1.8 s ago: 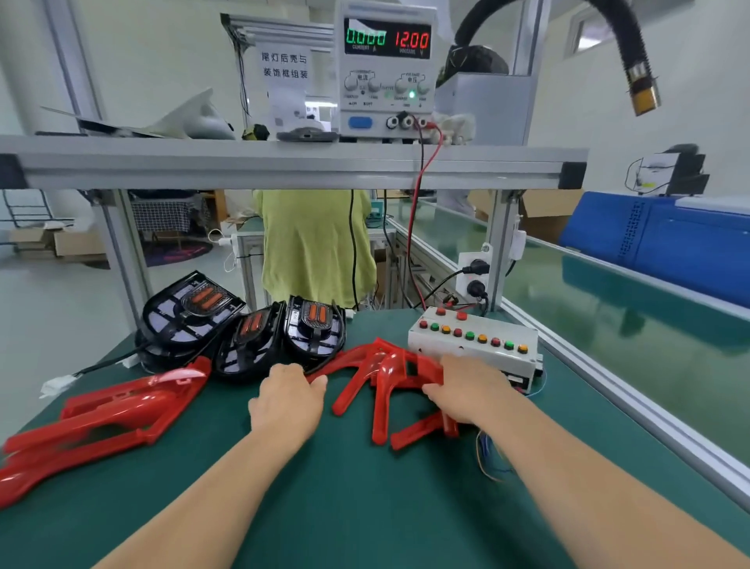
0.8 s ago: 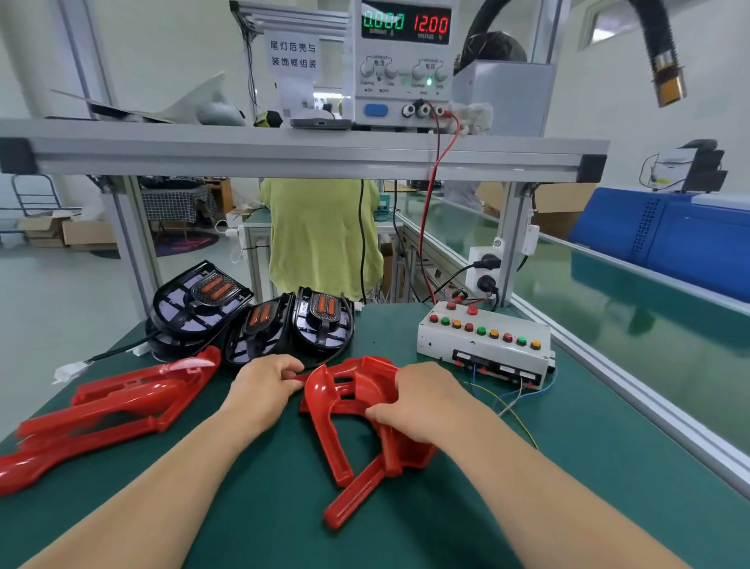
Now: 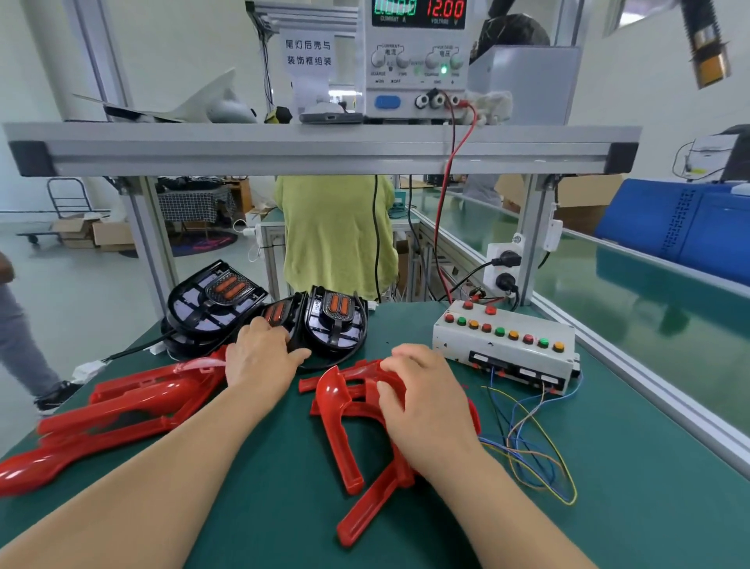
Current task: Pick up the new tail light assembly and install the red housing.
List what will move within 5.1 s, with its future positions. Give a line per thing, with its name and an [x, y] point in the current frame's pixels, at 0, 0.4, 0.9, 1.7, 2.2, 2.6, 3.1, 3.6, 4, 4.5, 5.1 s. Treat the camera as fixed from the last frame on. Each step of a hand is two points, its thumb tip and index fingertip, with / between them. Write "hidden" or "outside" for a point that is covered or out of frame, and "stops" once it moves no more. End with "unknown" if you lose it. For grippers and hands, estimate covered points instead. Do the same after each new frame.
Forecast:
black tail light assembly: [281, 317] [280, 311] [297, 289] [441, 310] [348, 377] [388, 416] [385, 478] [395, 478] [395, 498] [379, 452] [409, 493]
red housing piece: [396, 452] [396, 440] [388, 412] [393, 430] [393, 430] hidden hidden hidden hidden hidden hidden
red housing piece: [336, 422] [336, 422] [336, 422] [336, 422] [336, 422] [336, 422] [336, 422] [336, 422] [324, 411] [315, 402] [308, 395]
red housing piece: [377, 495] [387, 495] [379, 511] [379, 511] [379, 511] [379, 511] [379, 511] [379, 511] [379, 511] [379, 511] hidden
left hand: [305, 345]/[283, 337] [288, 338]/[277, 348] [315, 338]/[302, 332] [316, 341]/[341, 346] [332, 324]/[355, 320] [277, 329]/[296, 353] [267, 346]/[289, 345] [281, 437]/[281, 461] [322, 362]/[363, 399] [336, 359]/[354, 400] [384, 403]/[390, 402]
right hand: [380, 377]/[379, 364] [381, 387]/[375, 370] [376, 396]/[368, 380] [465, 323]/[432, 307] [391, 354]/[347, 358] [420, 373]/[368, 385] [428, 405]/[378, 415] [440, 420]/[394, 412] [412, 411]/[394, 435] [419, 421]/[383, 387] [432, 387]/[389, 394]

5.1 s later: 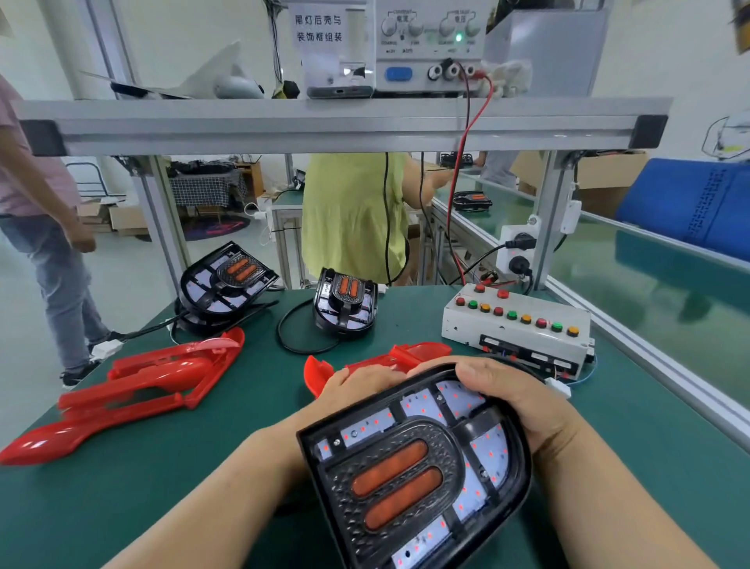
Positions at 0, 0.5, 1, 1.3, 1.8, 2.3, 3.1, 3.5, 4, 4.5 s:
black tail light assembly: [416, 472] [412, 470] [417, 468] [421, 452] [420, 446] [422, 433] [401, 378] stops
red housing piece: hidden [361, 379] [359, 376] [353, 371] [343, 364] [329, 345] [431, 371] [431, 387] stops
red housing piece: [318, 375] [287, 347] [284, 343] [287, 345] [298, 339] [286, 355] stops
left hand: [393, 385]/[399, 384] [359, 397]/[363, 344] [354, 365]/[358, 347] [373, 393]/[382, 386] [330, 394]/[354, 376] [329, 362]/[336, 358] [372, 396]/[399, 365] [371, 420]/[400, 387] [364, 425]/[396, 392] [367, 416]/[393, 388]
right hand: [441, 368]/[398, 375] [434, 381]/[400, 389] [436, 387]/[406, 402] [448, 366]/[419, 381] [444, 371]/[419, 379] [446, 363]/[424, 375] [461, 323]/[425, 343] [460, 321]/[424, 339] [460, 322]/[423, 336] [458, 332]/[426, 337]

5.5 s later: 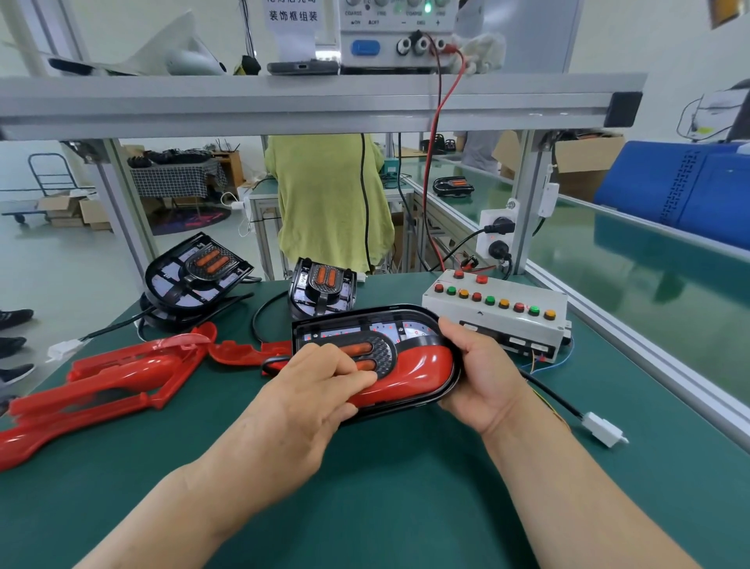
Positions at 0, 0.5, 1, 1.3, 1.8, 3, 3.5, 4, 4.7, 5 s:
black tail light assembly: [375, 363] [376, 365] [385, 359] [384, 358] [381, 364] [381, 373] [381, 377] [379, 382] [373, 394] [373, 394]
red housing piece: [407, 375] [403, 382] [399, 380] [398, 379] [397, 386] [399, 396] [400, 399] [398, 406] [395, 415] [395, 415]
red housing piece: [183, 370] [183, 370] [183, 370] [183, 370] [183, 370] [183, 370] [180, 368] [211, 332] [368, 325] [369, 341]
left hand: [347, 411]/[368, 380] [348, 413]/[373, 384] [292, 326]/[295, 386] [330, 376]/[351, 402] [336, 398]/[348, 410] [302, 363]/[287, 396] [186, 395]/[154, 405] [177, 344]/[188, 355] [283, 328]/[306, 322] [313, 349]/[317, 330]
right hand: [430, 319]/[398, 328] [406, 359]/[392, 327] [422, 350]/[406, 323] [419, 350]/[402, 323] [412, 357]/[400, 329] [416, 349]/[402, 332] [415, 347]/[402, 334] [414, 346]/[399, 337] [425, 318]/[397, 338] [430, 316]/[401, 341]

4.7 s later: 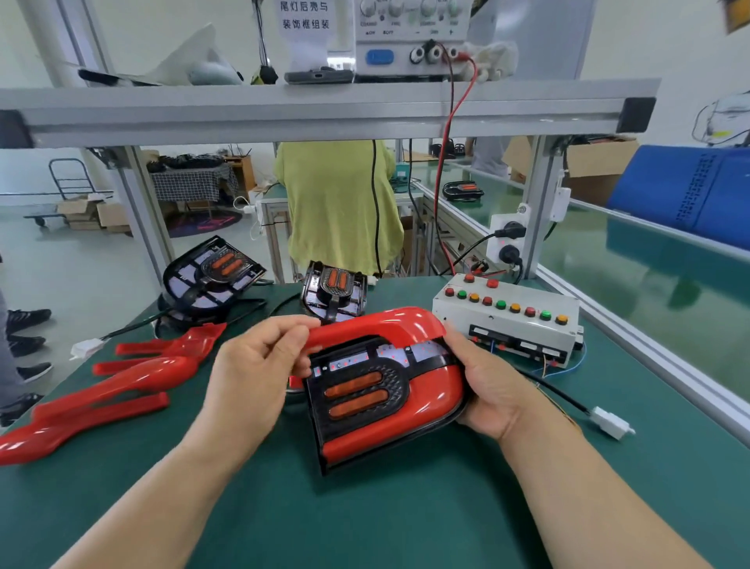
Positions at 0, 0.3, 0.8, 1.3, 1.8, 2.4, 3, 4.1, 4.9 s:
red housing piece: [381, 327] [381, 343] stops
left hand: [297, 330]/[320, 323] [326, 350]/[330, 331] [330, 364]/[340, 345] [324, 364]/[336, 343] [325, 367]/[337, 348] [318, 364]/[330, 346] [322, 370]/[334, 350] [326, 371]/[336, 349] [314, 346]/[338, 363]
right hand: [436, 321]/[408, 341] [441, 320]/[412, 344] [444, 316]/[410, 336] [444, 318]/[409, 337] [417, 334]/[397, 341] [438, 320]/[407, 342] [420, 326]/[396, 343] [412, 341]/[400, 342] [412, 345]/[404, 336]

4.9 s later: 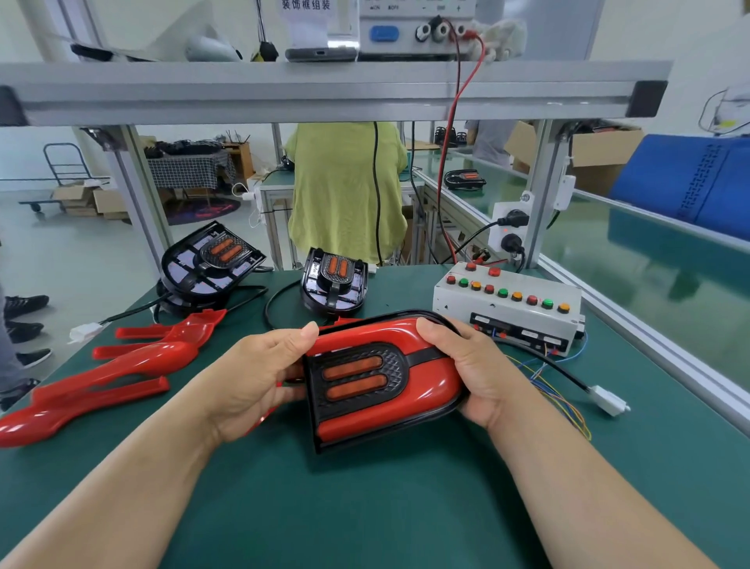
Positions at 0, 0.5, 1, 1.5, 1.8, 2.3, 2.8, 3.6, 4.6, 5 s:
black tail light assembly: [384, 379] [380, 375] [372, 381] [370, 378] [371, 375] [376, 379] [380, 379] [377, 380] [386, 394] [373, 399]
red housing piece: [404, 402] [400, 400] [389, 409] [389, 407] [390, 403] [395, 407] [398, 408] [397, 408] [403, 427] [392, 431]
red housing piece: [382, 332] [378, 330] [378, 338] [377, 335] [377, 333] [382, 334] [385, 333] [383, 337] [395, 354] [384, 359]
left hand: [316, 331]/[339, 349] [320, 334]/[336, 338] [314, 327]/[329, 335] [314, 319]/[325, 323] [318, 319]/[329, 326] [322, 335]/[333, 333] [324, 331]/[338, 334] [333, 333]/[345, 339] [315, 328]/[340, 339] [310, 332]/[326, 352]
right hand: [414, 331]/[405, 323] [410, 331]/[404, 319] [406, 343]/[392, 336] [404, 336]/[393, 330] [407, 331]/[394, 330] [403, 351]/[401, 331] [404, 356]/[399, 331] [398, 343]/[396, 331] [445, 301]/[414, 316] [484, 296]/[473, 282]

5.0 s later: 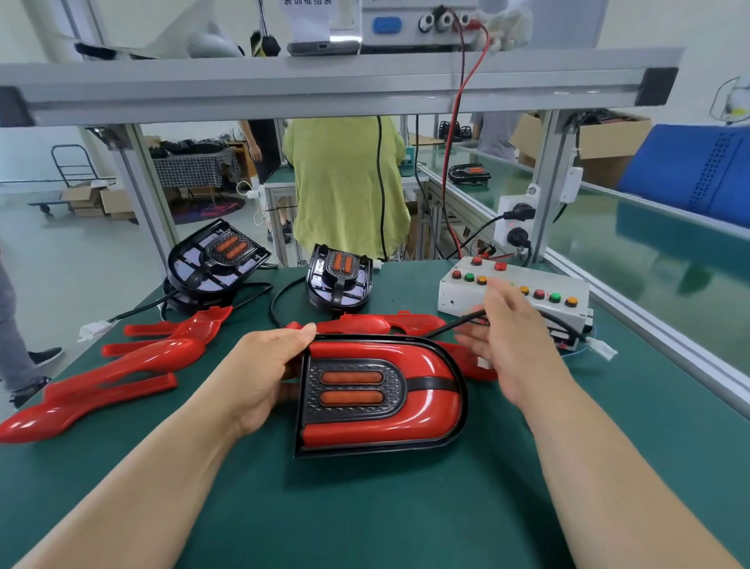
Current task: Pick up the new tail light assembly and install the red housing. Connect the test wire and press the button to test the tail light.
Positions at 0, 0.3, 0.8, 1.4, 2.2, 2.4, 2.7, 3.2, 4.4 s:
black tail light assembly: [380, 394] [394, 405] [413, 422] stops
red housing piece: [398, 426] [411, 442] [428, 460] stops
red housing piece: [390, 354] [404, 365] [423, 379] stops
white test connector with colored wires: [484, 363] [484, 363] hidden hidden [490, 353] [491, 333] [479, 312] [448, 308] [430, 311]
left hand: [315, 328]/[332, 347] [330, 334]/[353, 353] [357, 310]/[367, 302] [341, 260]/[369, 257] [299, 260]/[338, 259] [321, 266]/[355, 277] [328, 270]/[342, 257] [386, 296]/[398, 283] [391, 312]/[399, 337]
right hand: [490, 291]/[478, 276] [503, 291]/[508, 262] [452, 340]/[406, 344] [439, 318]/[420, 316] [477, 351]/[495, 354] [482, 331]/[493, 343] [470, 316]/[468, 310] [433, 314]/[432, 309] [426, 326]/[412, 298]

